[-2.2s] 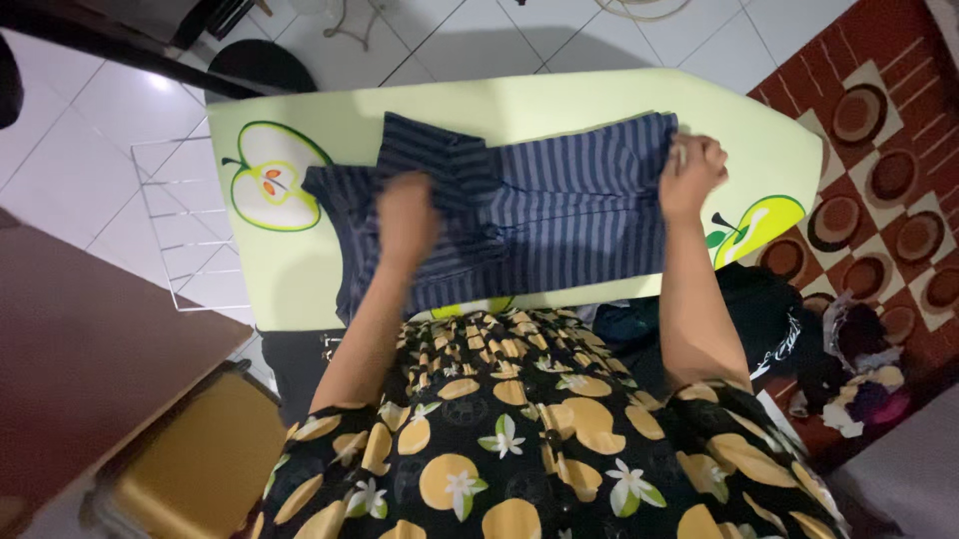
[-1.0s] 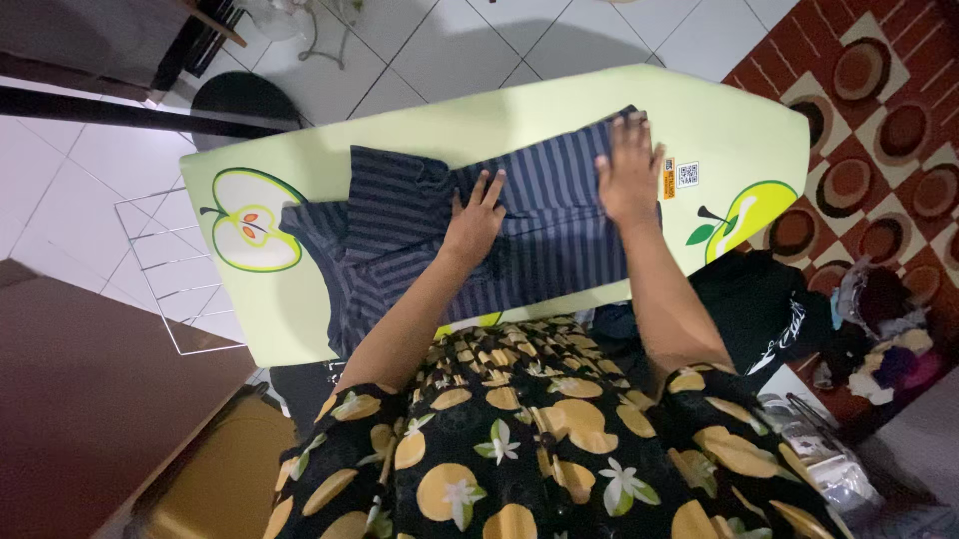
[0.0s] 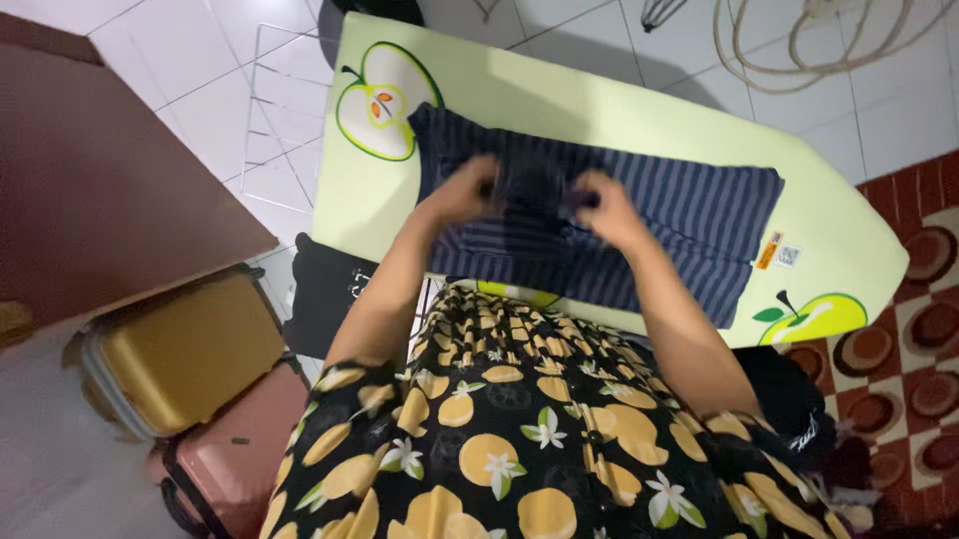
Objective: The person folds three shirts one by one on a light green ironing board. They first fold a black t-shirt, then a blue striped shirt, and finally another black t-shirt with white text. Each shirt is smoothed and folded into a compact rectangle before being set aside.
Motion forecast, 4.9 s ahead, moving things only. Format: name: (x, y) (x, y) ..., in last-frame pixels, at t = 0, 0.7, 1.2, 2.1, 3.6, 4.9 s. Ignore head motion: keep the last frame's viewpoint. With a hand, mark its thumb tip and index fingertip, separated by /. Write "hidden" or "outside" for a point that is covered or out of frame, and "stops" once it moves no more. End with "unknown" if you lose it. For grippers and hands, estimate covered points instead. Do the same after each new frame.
left hand: (496, 208)/(500, 180) (421, 102)/(410, 100) (509, 231)/(526, 210) (527, 178)/(566, 155) (501, 267)/(510, 253) (489, 207)/(478, 168)
right hand: (575, 214)/(572, 197) (537, 239)/(522, 210) (569, 260)/(551, 246) (576, 193)/(586, 174) (590, 268)/(577, 251) (587, 201)/(610, 172)

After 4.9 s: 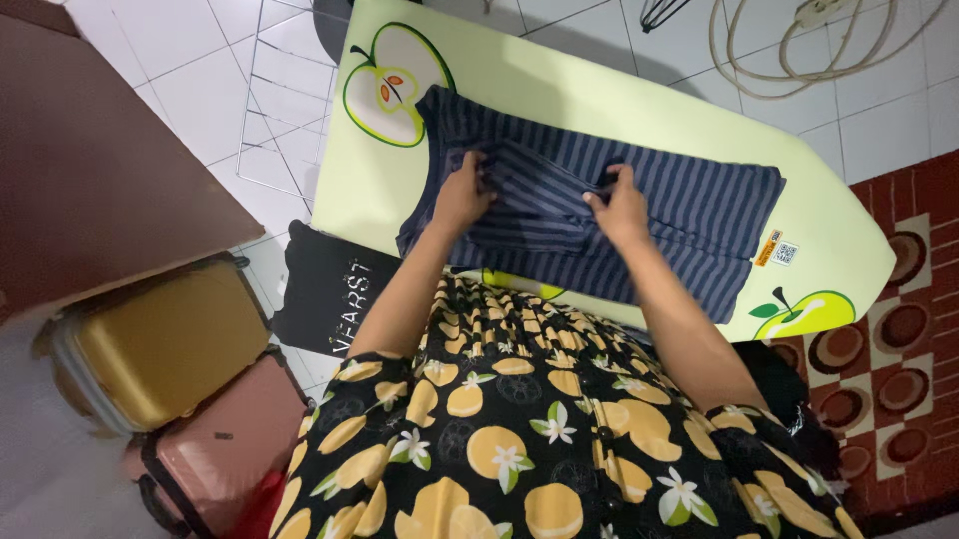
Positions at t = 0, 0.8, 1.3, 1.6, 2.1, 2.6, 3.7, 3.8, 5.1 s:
blue striped shirt: (587, 207) (574, 220) (575, 221) (578, 218) (549, 201) (544, 191) (533, 193) (528, 193) (544, 203)
left hand: (492, 198)/(482, 159) (504, 179)/(471, 127) (582, 243)/(605, 203) (586, 231)/(600, 195) (468, 151)/(494, 156) (492, 172)/(479, 147) (501, 114)/(492, 84) (514, 122)/(507, 88) (508, 228)/(502, 208)
right hand: (590, 195)/(614, 168) (718, 235)/(753, 226) (719, 252)/(733, 268) (744, 238)/(742, 236) (498, 203)/(506, 182) (651, 155)/(652, 145) (628, 133)/(636, 126) (624, 139)/(632, 123) (620, 239)/(657, 220)

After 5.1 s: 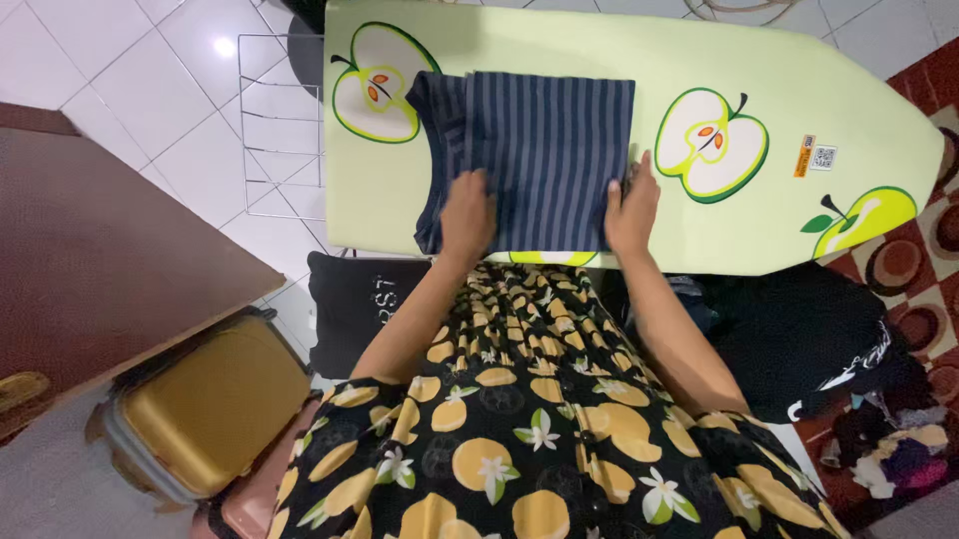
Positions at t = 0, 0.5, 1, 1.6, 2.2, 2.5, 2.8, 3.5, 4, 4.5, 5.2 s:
blue striped shirt: (527, 165) (528, 154) (501, 140) (493, 120) (495, 112) (495, 107) (509, 136) (545, 124) (458, 337) (299, 477) (391, 442)
left hand: (495, 196)/(484, 178) (476, 94)/(521, 101) (394, 118)/(413, 120) (404, 92)/(391, 88) (484, 154)/(449, 114) (509, 161)/(478, 120) (450, 99)/(417, 60) (507, 189)/(487, 187) (415, 353)/(430, 341) (337, 506)/(334, 502) (469, 451)/(470, 453)
right hand: (614, 184)/(649, 155) (569, 224)/(522, 169) (532, 249)/(515, 222) (466, 239)/(476, 232) (542, 149)/(561, 108) (524, 156)/(539, 116) (545, 68)/(549, 24) (614, 160)/(635, 137) (506, 214)/(511, 220) (333, 374)/(339, 368) (439, 349)/(447, 342)

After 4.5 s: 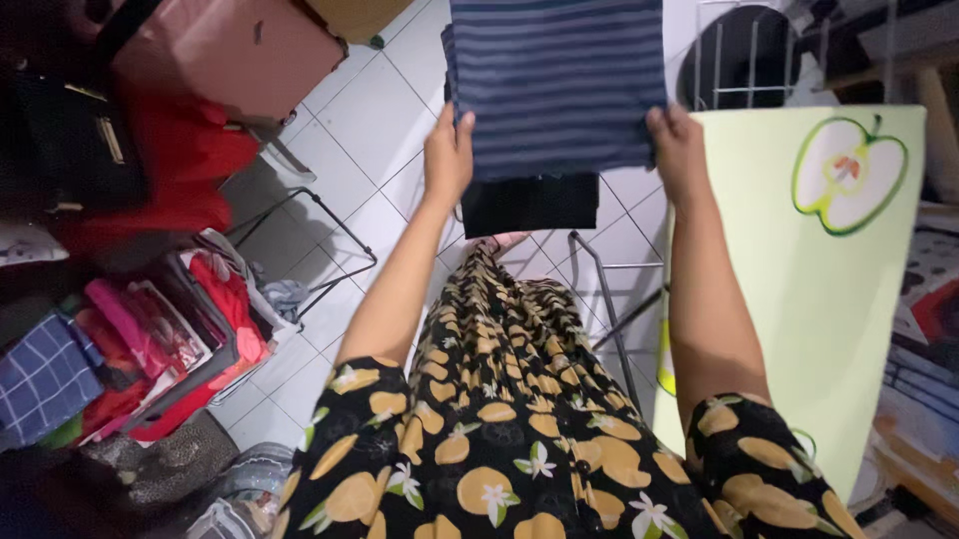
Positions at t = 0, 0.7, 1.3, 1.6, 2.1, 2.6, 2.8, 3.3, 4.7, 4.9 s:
blue striped shirt: (554, 82) (511, 175) (541, 138) outside stops
black t-shirt with white UIN SGD text: (570, 500) (570, 500) (570, 500) (570, 500) (570, 500) (558, 466) (555, 463) outside (849, 509) (795, 448)
left hand: (468, 115)/(458, 103) (466, 239)/(458, 239) (490, 204)/(493, 168) (521, 183)/(528, 159) (690, 321)/(712, 319) (618, 488)/(625, 494) (608, 496)/(614, 501) outside outside (804, 315)/(834, 272)
right hand: (649, 113)/(641, 113) (584, 203)/(587, 210) (569, 204)/(591, 173) (607, 243)/(626, 224) (648, 422)/(659, 420) (561, 521)/outside (549, 502)/(541, 501) outside outside outside

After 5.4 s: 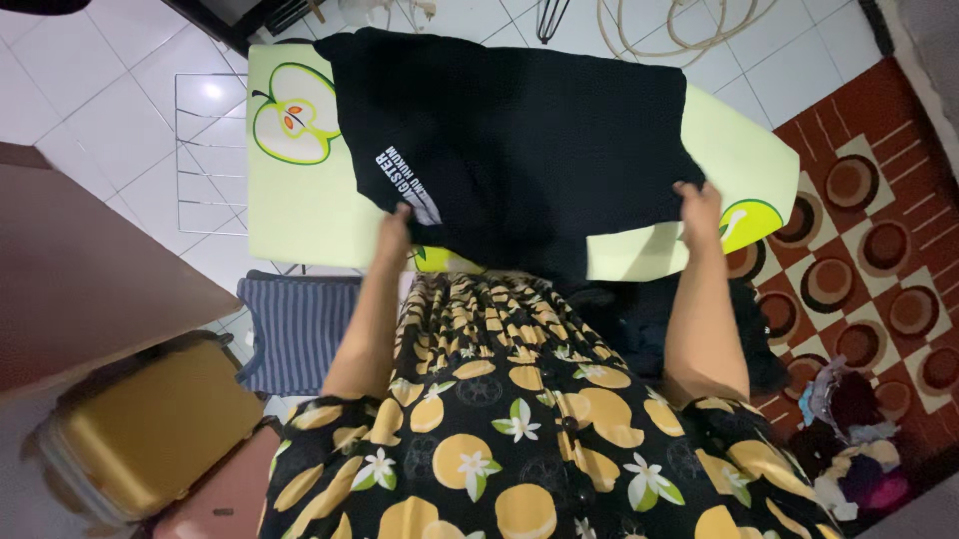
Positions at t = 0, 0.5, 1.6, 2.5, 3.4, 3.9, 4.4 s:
black t-shirt with white UIN SGD text: (524, 157) (517, 136) (527, 162) (538, 109) (533, 92) (514, 128) (520, 149)
left hand: (405, 196)/(412, 205) (392, 179)/(394, 183) (321, 194)/(332, 186) (286, 149)/(272, 146) (271, 64)/(299, 63) (314, 171)/(319, 186) (348, 225)/(348, 222)
right hand: (676, 185)/(682, 170) (677, 158)/(677, 161) (721, 219)/(743, 224) (774, 196)/(796, 185) (800, 60)/(783, 51) (751, 191)/(738, 190) (686, 232)/(676, 223)

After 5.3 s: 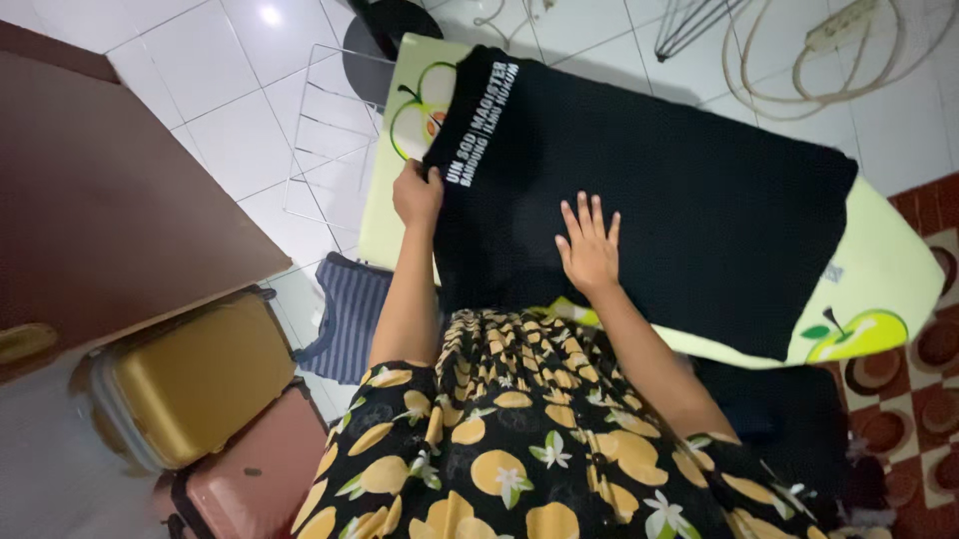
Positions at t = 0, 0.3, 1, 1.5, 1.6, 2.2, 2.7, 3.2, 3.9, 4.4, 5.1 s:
black t-shirt with white UIN SGD text: (622, 207) (646, 210) (648, 222) (650, 234) (650, 234) (667, 255) (728, 250) (728, 250) (728, 250) (728, 250) (672, 209)
left hand: (433, 166)/(424, 169) (473, 65)/(463, 72) (548, 227)/(542, 181) (642, 255)/(652, 210) (648, 256)/(659, 211) (677, 286)/(701, 246) (690, 292)/(709, 250) (676, 298)/(696, 259) (608, 266)/(608, 221) (503, 253)/(477, 216) (485, 219)/(484, 221)
right hand: (557, 239)/(565, 203) (564, 248)/(571, 214) (669, 273)/(695, 241) (659, 263)/(679, 229) (683, 264)/(708, 227) (860, 212)/(865, 218) (711, 253)/(735, 215) (686, 295)/(712, 267) (761, 316)/(800, 296) (695, 329)/(728, 293) (801, 319)/(796, 305)

